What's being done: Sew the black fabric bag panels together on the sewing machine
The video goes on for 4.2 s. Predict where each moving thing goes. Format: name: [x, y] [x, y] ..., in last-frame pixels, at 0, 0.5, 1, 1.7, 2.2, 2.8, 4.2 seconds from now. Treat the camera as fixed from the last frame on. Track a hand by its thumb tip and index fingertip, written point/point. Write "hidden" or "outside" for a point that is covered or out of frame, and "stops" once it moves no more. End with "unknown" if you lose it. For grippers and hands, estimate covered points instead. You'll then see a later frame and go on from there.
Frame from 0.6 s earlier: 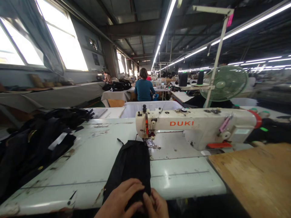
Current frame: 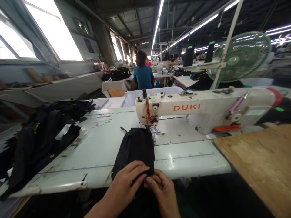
left hand: [143, 176]/[150, 170] [147, 177]/[152, 168] [147, 175]/[153, 169] [145, 174]/[150, 169] [151, 178]/[156, 176] [152, 180]/[157, 177] [152, 173]/[153, 172]
right hand: [147, 177]/[145, 173] [150, 176]/[145, 172] [150, 174]/[146, 173] [150, 175]/[149, 182] [152, 179]/[149, 178] [154, 180]/[151, 177] [159, 176]/[153, 172]

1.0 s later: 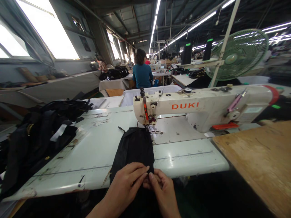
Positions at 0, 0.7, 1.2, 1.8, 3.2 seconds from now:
left hand: [146, 175]/[152, 168] [144, 174]/[149, 169] [149, 178]/[155, 176] [151, 180]/[156, 177] [150, 173]/[151, 172]
right hand: [149, 174]/[145, 173] [148, 175]/[148, 182] [151, 179]/[148, 178] [153, 179]/[149, 177] [158, 176]/[152, 172]

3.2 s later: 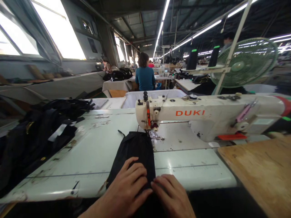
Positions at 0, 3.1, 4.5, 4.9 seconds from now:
black fabric bag panels with zipper and white label: [134, 160] [128, 146] [132, 133] [132, 130]
left hand: [150, 185]/[151, 183] [146, 152]/[150, 140] [145, 143]/[148, 142] [145, 137]/[148, 138]
right hand: [159, 190]/[152, 184] [147, 154]/[147, 158] [157, 145]/[147, 140] [158, 144]/[148, 137]

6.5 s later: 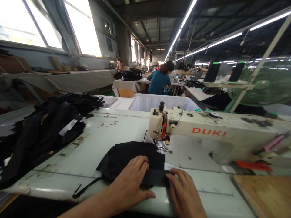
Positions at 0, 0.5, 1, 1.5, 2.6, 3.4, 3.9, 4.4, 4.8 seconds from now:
left hand: [151, 199]/[149, 172] [159, 188]/[158, 172] [156, 164]/[162, 166] [158, 165]/[164, 172] [153, 176]/[159, 174] [152, 174]/[155, 174] [152, 166]/[155, 168] [159, 169]/[155, 165] [154, 171]/[155, 166]
right hand: [174, 184]/[167, 176] [171, 172]/[169, 166] [175, 170]/[174, 163] [174, 160]/[175, 162] [175, 158]/[175, 159] [173, 158]/[173, 159] [173, 159]/[173, 161] [173, 160]/[172, 162] [172, 163]/[166, 164]

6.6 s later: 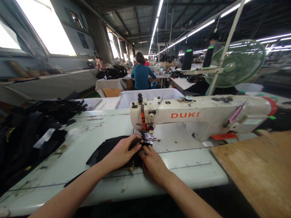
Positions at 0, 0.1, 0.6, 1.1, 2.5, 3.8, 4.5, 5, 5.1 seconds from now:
left hand: [141, 145]/[143, 142] [141, 144]/[143, 141] [141, 149]/[142, 144] [131, 150]/[138, 155] [142, 158]/[148, 146] [144, 154]/[150, 146] [143, 153]/[145, 143] [142, 150]/[145, 142] [143, 149]/[145, 141]
right hand: [145, 159]/[137, 154] [144, 159]/[136, 156] [140, 164]/[136, 161] [138, 169]/[136, 155] [142, 170]/[140, 161] [145, 171]/[143, 160] [149, 147]/[145, 144] [148, 145]/[144, 142] [148, 145]/[144, 141]

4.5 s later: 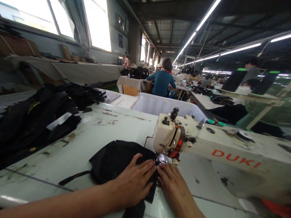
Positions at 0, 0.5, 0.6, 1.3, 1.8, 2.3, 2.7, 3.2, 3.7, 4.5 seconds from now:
black fabric bag panels with zipper and white label: [124, 170] [125, 165] [125, 165] [125, 167] [126, 166] [130, 166] stops
left hand: [155, 185]/[160, 169] [154, 179]/[159, 167] [155, 178]/[159, 166] [159, 176]/[160, 164] [155, 177]/[160, 165] [140, 199]/[149, 187] [140, 199]/[146, 187] [143, 195]/[147, 192] [142, 192]/[146, 192] [146, 195]/[152, 192]
right hand: [163, 175]/[157, 169] [162, 172]/[156, 165] [161, 171]/[157, 164] [164, 172]/[159, 165] [167, 171]/[162, 168] [164, 196]/[158, 178] [160, 174]/[159, 177] [160, 176]/[162, 176] [161, 178]/[164, 182] [162, 173]/[163, 176]

